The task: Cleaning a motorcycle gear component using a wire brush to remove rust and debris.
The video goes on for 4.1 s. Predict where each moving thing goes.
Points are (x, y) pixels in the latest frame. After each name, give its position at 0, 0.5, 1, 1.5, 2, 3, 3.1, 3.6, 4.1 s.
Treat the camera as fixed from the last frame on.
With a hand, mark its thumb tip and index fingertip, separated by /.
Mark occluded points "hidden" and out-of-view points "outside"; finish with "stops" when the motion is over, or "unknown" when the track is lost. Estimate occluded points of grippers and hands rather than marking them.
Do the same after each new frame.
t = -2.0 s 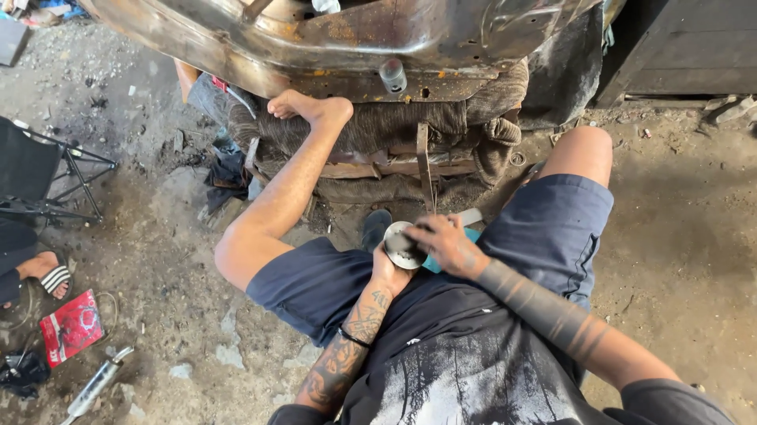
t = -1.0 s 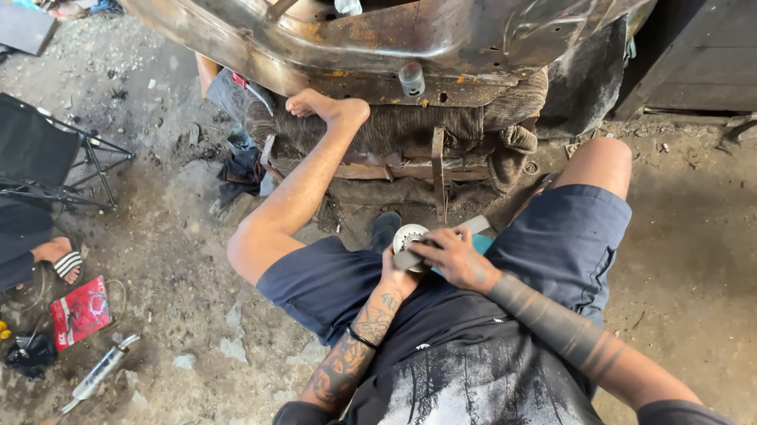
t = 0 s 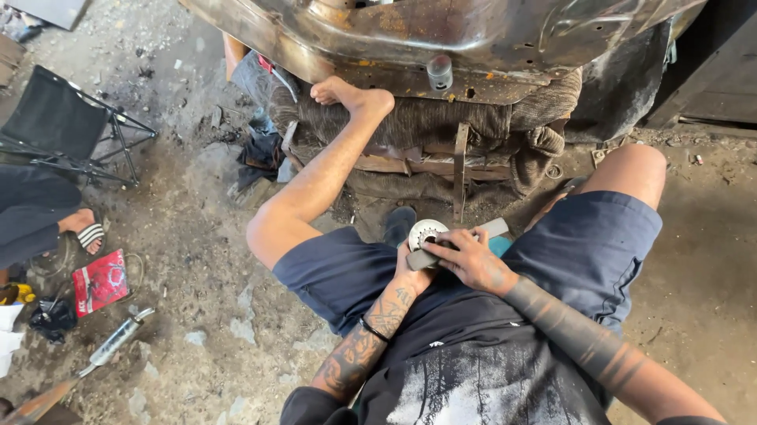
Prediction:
wire brush: (458, 243) (470, 226) (488, 196) (571, 180) (570, 195) (468, 251) (464, 253) (506, 200) (519, 160)
right hand: (441, 258)/(430, 241) (450, 239)/(441, 221) (491, 201)/(486, 178) (585, 179)/(591, 151) (579, 203)/(600, 171) (437, 248)/(428, 229) (434, 252)/(426, 234) (510, 207)/(515, 181) (524, 167)/(531, 138)

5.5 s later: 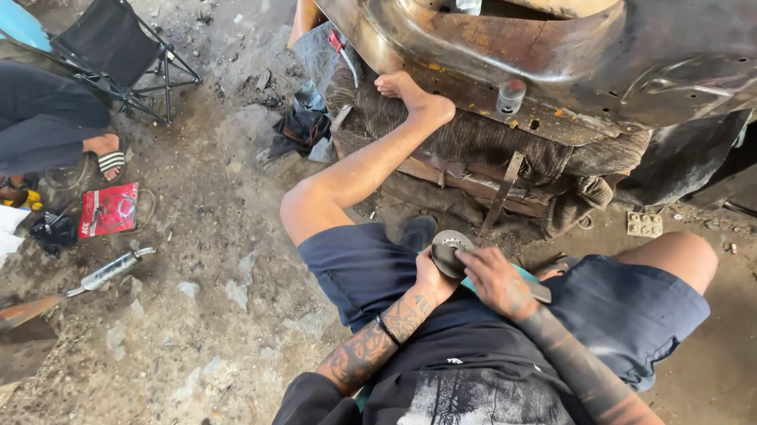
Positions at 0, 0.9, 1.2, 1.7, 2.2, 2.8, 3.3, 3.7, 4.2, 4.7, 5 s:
wire brush: (493, 273) (490, 250) (487, 248) (493, 261) (491, 264) (490, 268) (495, 250) (485, 268) (497, 248) stops
left hand: (443, 238)/(459, 236) (436, 237)/(448, 238) (431, 238)/(444, 238) (436, 239)/(447, 238) (434, 237)/(445, 237) (430, 238)/(441, 236) (429, 234)/(444, 235) stops
right hand: (468, 265)/(461, 248) (468, 250)/(465, 235) (467, 248)/(464, 233) (464, 261)/(458, 245) (462, 261)/(458, 247) (460, 265)/(457, 250) (468, 251)/(462, 234) (461, 266)/(456, 249) (470, 250)/(466, 234) (466, 259)/(463, 243) (468, 256)/(463, 240)

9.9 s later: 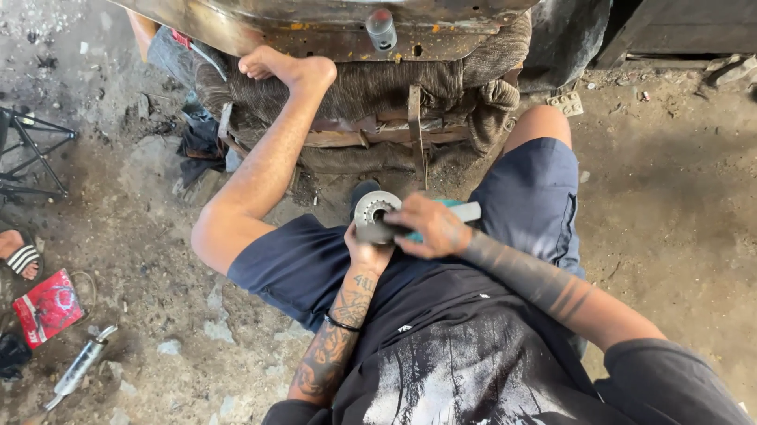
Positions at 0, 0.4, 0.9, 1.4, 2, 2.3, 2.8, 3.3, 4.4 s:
round metal gear: (378, 215) (373, 216) (374, 214) (376, 215) (376, 216) (377, 215) (381, 219) (380, 215) (399, 226)
wire brush: (419, 223) (417, 227) (420, 199) (418, 224) (423, 218) (424, 209) (424, 211) (426, 212) (470, 127)
left hand: (363, 213)/(375, 203) (364, 206)/(375, 196) (363, 207)/(375, 198) (361, 208)/(372, 196) (361, 214)/(373, 201) (361, 212)/(373, 201) (363, 216)/(379, 204) (365, 216)/(378, 203) (375, 222)/(390, 212)
right hand: (395, 231)/(390, 212) (394, 242)/(386, 222) (394, 215)/(391, 196) (395, 237)/(388, 220) (397, 227)/(389, 209) (398, 222)/(392, 204) (397, 229)/(389, 209) (398, 224)/(392, 203) (464, 145)/(472, 125)

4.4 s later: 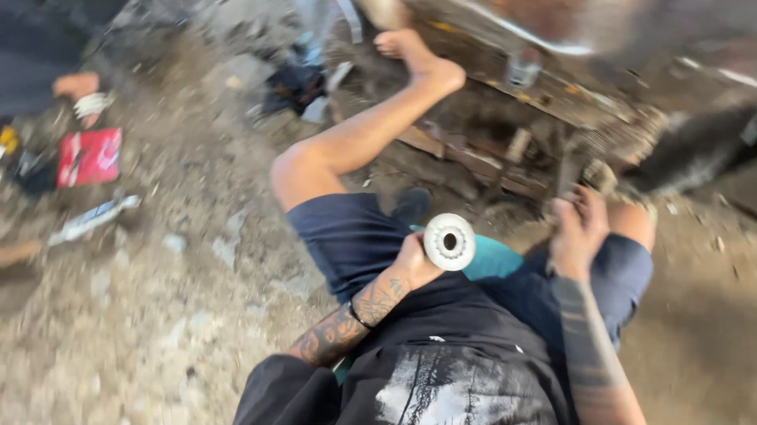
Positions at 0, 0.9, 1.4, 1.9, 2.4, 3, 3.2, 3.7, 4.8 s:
round metal gear: (450, 242) (393, 176) (428, 164) (428, 91) (451, 132) (472, 130) (484, 126) (470, 121) (463, 107)
wire brush: (570, 189) (567, 262) (603, 215) (598, 90) (530, 131) (548, 121) (530, 147) (526, 137) (528, 138)
left hand: (430, 228)/(447, 226) (371, 170)/(393, 169) (403, 167)/(414, 150) (396, 99)/(409, 56) (401, 85)/(438, 136) (460, 121)/(490, 131) (475, 137)/(506, 135) (455, 120)/(475, 105) (449, 127)/(448, 91)
right hand: (557, 201)/(572, 187) (557, 261)/(545, 241) (613, 234)/(591, 188) (616, 118)/(618, 100) (524, 151)/(538, 110) (537, 143)/(551, 111) (519, 163)/(530, 130) (526, 153)/(531, 124) (537, 162)/(544, 136)

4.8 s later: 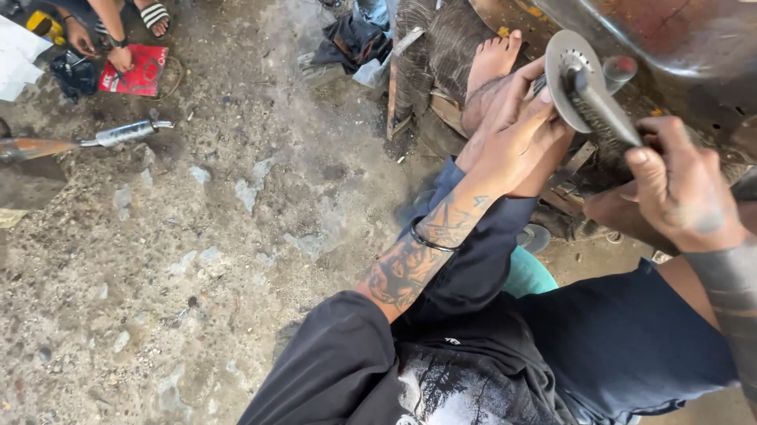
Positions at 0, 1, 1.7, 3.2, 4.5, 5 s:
round metal gear: (574, 80) (502, 188) (619, 420) outside outside (681, 420)
wire brush: (627, 132) (718, 216) outside outside outside outside
left hand: (550, 99)/(560, 59) (520, 235)/(541, 206) (628, 399)/(638, 412) outside outside (648, 419)/(688, 390)
right hand: (634, 160)/(642, 135) (712, 254)/(748, 196) outside outside outside outside

